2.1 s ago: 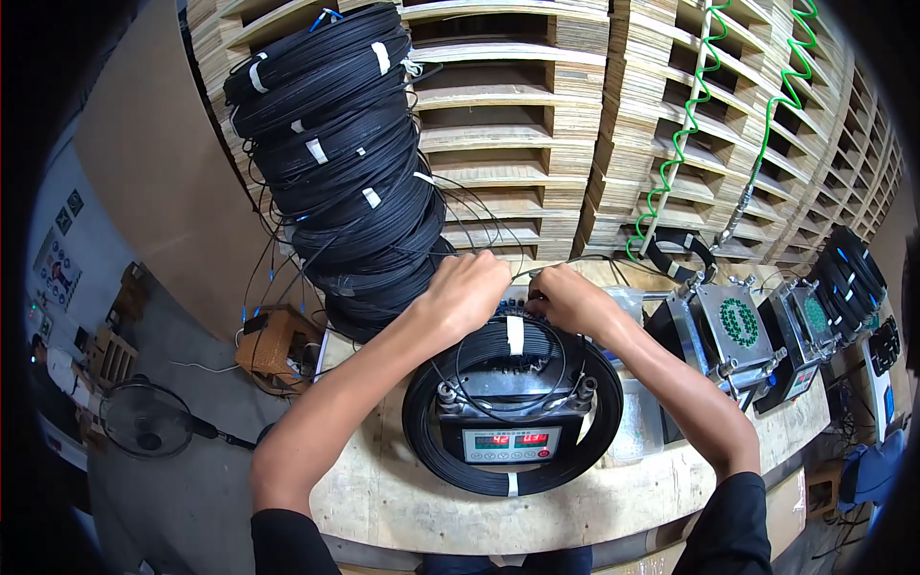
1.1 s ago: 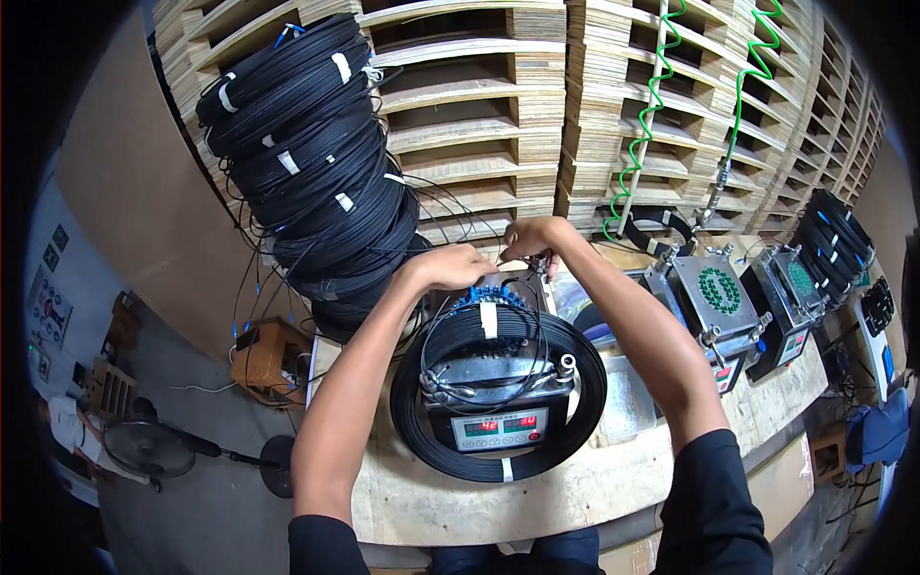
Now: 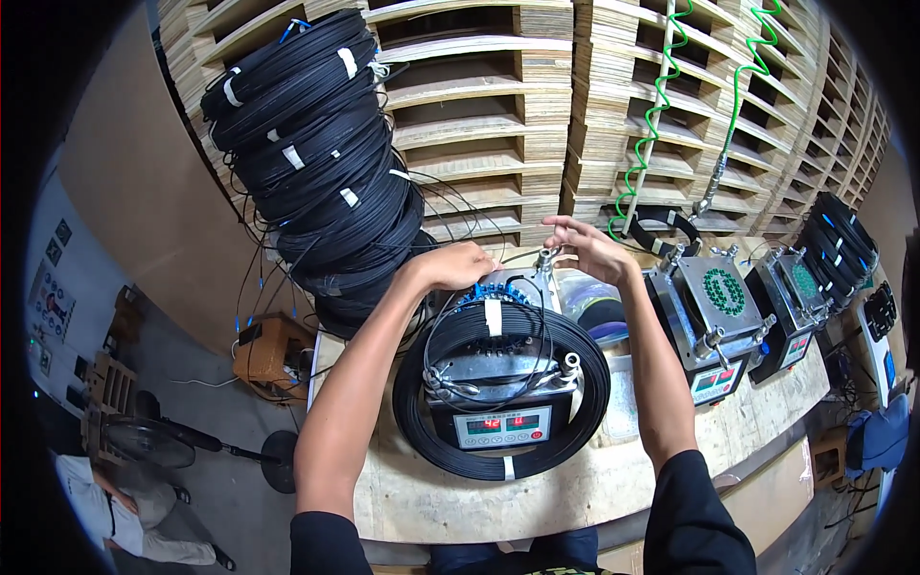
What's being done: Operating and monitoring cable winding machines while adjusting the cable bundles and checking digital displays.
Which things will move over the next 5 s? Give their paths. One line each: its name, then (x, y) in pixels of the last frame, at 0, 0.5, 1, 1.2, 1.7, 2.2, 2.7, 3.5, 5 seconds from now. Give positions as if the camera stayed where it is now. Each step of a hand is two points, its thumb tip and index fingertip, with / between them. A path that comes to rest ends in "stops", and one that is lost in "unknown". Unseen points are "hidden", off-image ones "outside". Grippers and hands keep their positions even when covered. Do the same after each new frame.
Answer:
left hand: (499, 265)/(495, 272) (504, 252)/(492, 264) (418, 219)/(432, 229) (420, 224)/(422, 231) (423, 237)/(426, 255) (412, 239)/(424, 241) (426, 243)/(439, 249) (492, 387)/(408, 341) (420, 388)/(412, 390)
right hand: (557, 224)/(545, 230) (557, 241)/(548, 224) (541, 281)/(564, 233) (543, 278)/(567, 237) (558, 278)/(573, 243) (588, 281)/(589, 269) (593, 289)/(590, 280) (594, 284)/(592, 274) (597, 286)/(591, 282)

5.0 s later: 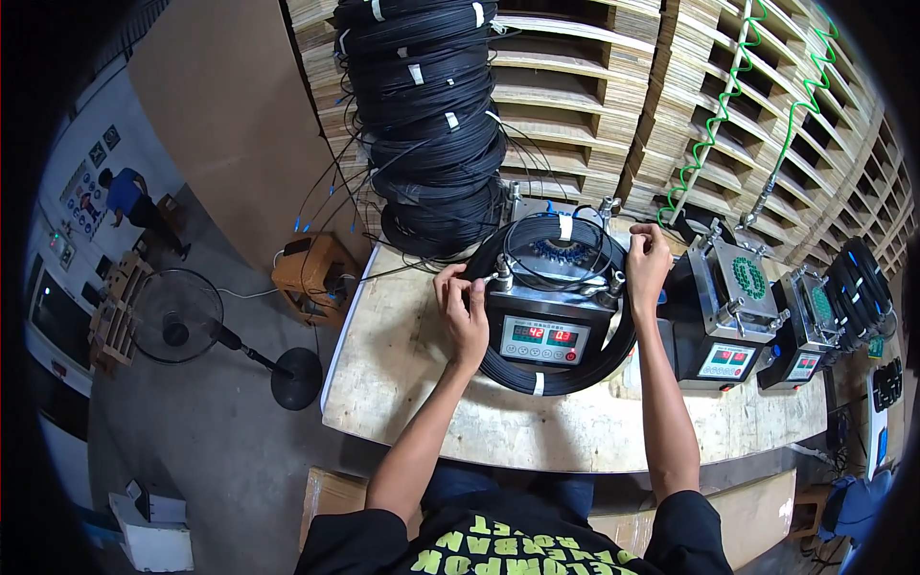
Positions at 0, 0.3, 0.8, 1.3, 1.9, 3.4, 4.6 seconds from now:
left hand: (481, 282)/(471, 285) (479, 283)/(467, 281) (483, 284)/(474, 286) (475, 277)/(464, 268) (480, 273)/(468, 253) stops
right hand: (642, 235)/(637, 232) (645, 246)/(642, 239) (632, 277)/(646, 263) (605, 311)/(631, 299) (633, 308)/(633, 311) (626, 313)/(627, 323) (563, 357)/(621, 323)

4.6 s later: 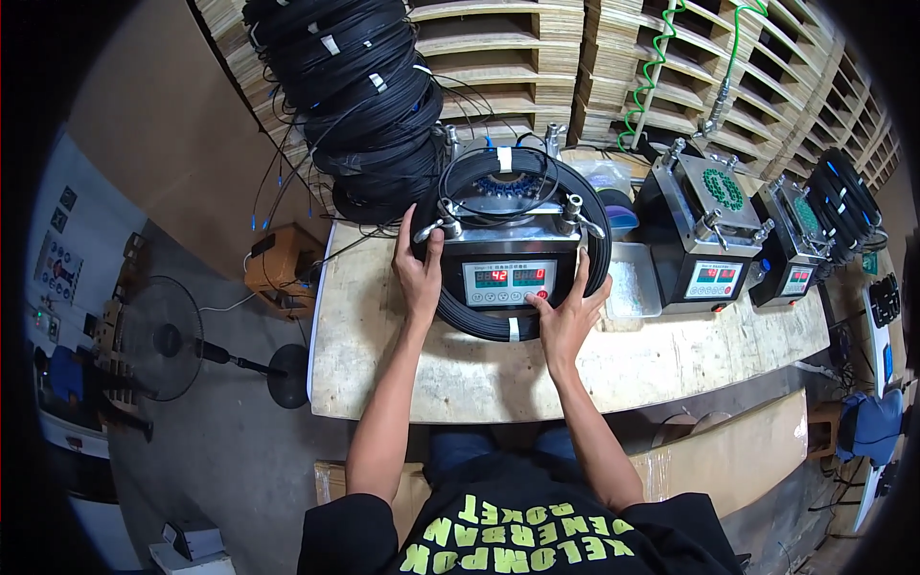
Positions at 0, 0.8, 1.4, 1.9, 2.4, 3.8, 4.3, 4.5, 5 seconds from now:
left hand: (438, 232)/(417, 214) (434, 233)/(413, 206) (424, 235)/(408, 210) (425, 169)/(430, 194) (425, 178)/(412, 212) (450, 123)/(438, 130) (450, 134)/(443, 133) (451, 135)/(436, 130) (452, 138)/(436, 130)
right hand: (534, 298)/(588, 253) (610, 206)/(593, 208) (613, 212)/(598, 207) (598, 149)/(571, 156) (572, 156)/(562, 168) (565, 117)/(564, 119) stops

